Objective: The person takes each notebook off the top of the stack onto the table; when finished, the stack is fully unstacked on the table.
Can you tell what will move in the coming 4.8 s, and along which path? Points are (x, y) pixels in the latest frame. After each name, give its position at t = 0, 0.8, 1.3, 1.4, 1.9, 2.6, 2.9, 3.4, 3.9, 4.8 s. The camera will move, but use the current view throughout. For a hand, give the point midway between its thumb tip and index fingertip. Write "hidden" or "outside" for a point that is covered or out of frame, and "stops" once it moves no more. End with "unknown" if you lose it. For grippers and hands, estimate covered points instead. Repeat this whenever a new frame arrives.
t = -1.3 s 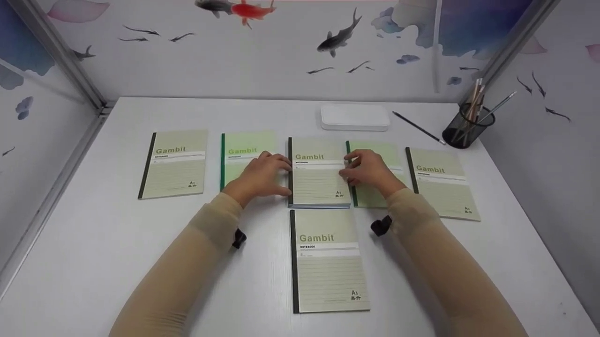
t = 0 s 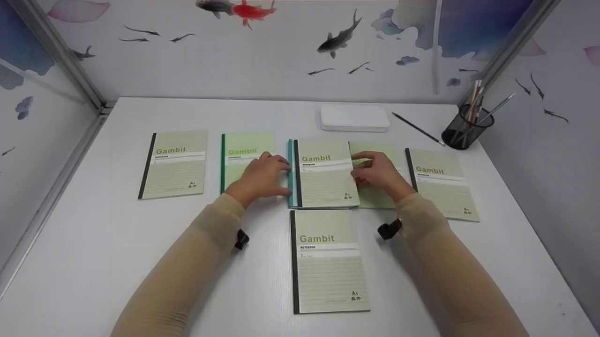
beige Gambit notebook with black spine: (326, 172) (334, 174) (359, 173) (365, 176) (392, 206) (412, 249) (407, 256) (401, 258) stops
right hand: (354, 167) (364, 167) (391, 170) (397, 172) (424, 197) (437, 235) (435, 247) (431, 256) (423, 243) (358, 183)

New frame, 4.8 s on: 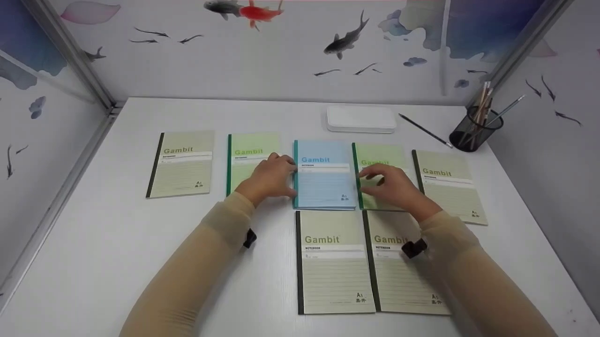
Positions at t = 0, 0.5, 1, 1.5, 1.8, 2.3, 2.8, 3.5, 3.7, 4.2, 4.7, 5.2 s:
blue Gambit notebook with teal spine: (324, 173) (324, 173) (324, 173) (324, 173) (324, 173) (324, 169) (323, 168) (331, 164) (329, 162) (305, 173) (283, 208) hidden
left hand: (303, 182) (303, 182) (303, 183) (302, 180) (304, 179) (301, 167) (305, 162) (304, 160) (300, 158) (270, 177) (245, 211) unknown
right hand: (364, 184) (350, 180) (351, 182) (350, 182) (350, 182) (350, 182) (350, 181) (354, 179) (354, 173) (351, 180) (350, 181) unknown

